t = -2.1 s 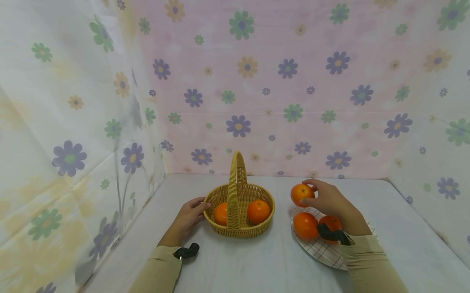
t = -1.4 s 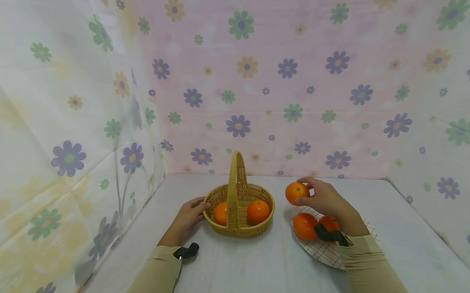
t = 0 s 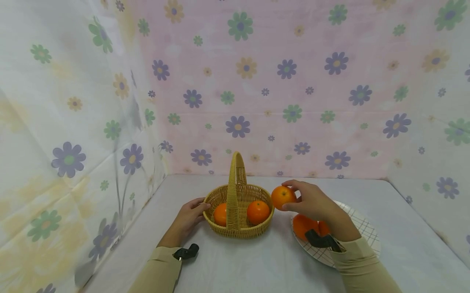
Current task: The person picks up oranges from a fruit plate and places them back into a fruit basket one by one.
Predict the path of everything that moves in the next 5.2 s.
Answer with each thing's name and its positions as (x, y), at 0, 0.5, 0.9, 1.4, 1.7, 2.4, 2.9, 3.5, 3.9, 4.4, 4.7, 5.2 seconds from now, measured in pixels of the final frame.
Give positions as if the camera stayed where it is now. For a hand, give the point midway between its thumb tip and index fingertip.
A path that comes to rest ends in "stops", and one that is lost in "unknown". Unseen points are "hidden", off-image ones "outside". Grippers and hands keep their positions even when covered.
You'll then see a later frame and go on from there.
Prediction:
orange: (283, 199) (280, 200) (278, 200) (277, 200) (274, 199) (273, 199) (272, 199) (269, 200) (261, 204) (261, 205) (260, 206) (258, 208)
right hand: (277, 196) (273, 199) (272, 199) (269, 198) (268, 197) (267, 196) (267, 195) (263, 196) (260, 203) (257, 204) (256, 207) (255, 209)

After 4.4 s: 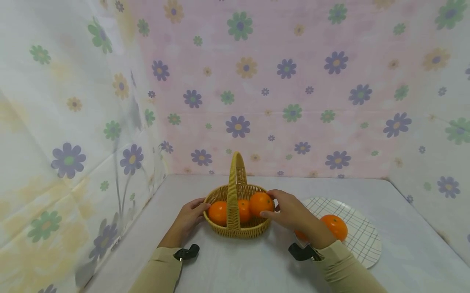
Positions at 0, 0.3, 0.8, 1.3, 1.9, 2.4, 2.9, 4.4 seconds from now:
orange: (261, 205) (260, 206) (258, 208) (256, 212) (254, 214) (248, 217) stops
right hand: (258, 204) (256, 207) (255, 209) (252, 212) (251, 213) (252, 218) stops

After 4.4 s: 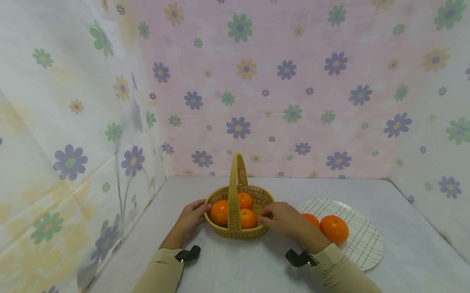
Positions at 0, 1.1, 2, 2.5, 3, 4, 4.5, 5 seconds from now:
orange: (308, 226) (308, 226) (308, 226) (308, 226) (308, 226) (308, 222) (306, 214) (304, 207)
right hand: (255, 220) (260, 216) (287, 196) (301, 197) (299, 215) (299, 217) (296, 209) (295, 203)

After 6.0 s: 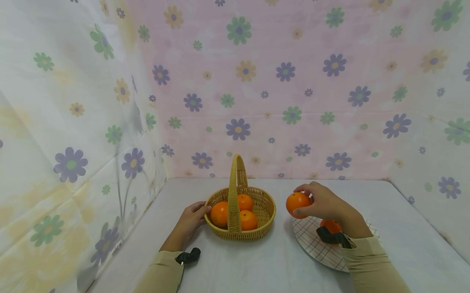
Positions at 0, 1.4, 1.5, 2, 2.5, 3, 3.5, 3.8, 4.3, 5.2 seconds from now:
orange: (298, 205) (290, 205) (289, 205) (284, 206) (281, 204) (281, 202) (280, 203) (278, 202) (277, 202) (270, 203)
right hand: (288, 203) (283, 203) (282, 203) (279, 204) (275, 201) (271, 196) (270, 199) (270, 199) (268, 200) (263, 201)

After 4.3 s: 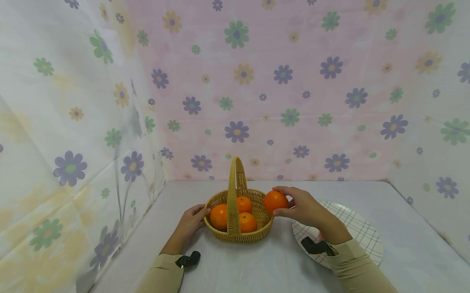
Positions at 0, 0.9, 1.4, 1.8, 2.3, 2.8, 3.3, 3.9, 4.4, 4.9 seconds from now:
orange: (276, 203) (269, 205) (267, 206) (264, 208) (262, 209) (261, 210) (261, 212) (260, 214) stops
right hand: (267, 202) (262, 202) (259, 204) (257, 205) (257, 206) (255, 208) (255, 209) stops

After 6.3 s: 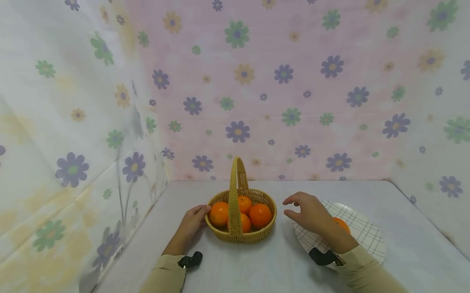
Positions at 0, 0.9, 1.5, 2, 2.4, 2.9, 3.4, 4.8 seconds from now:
orange: (337, 230) (337, 230) (334, 230) (332, 228) (330, 227) (330, 228) (319, 221) (268, 210)
right hand: (279, 209) (311, 218) (323, 231) (320, 230) (316, 229) (316, 231) (307, 225) (257, 213)

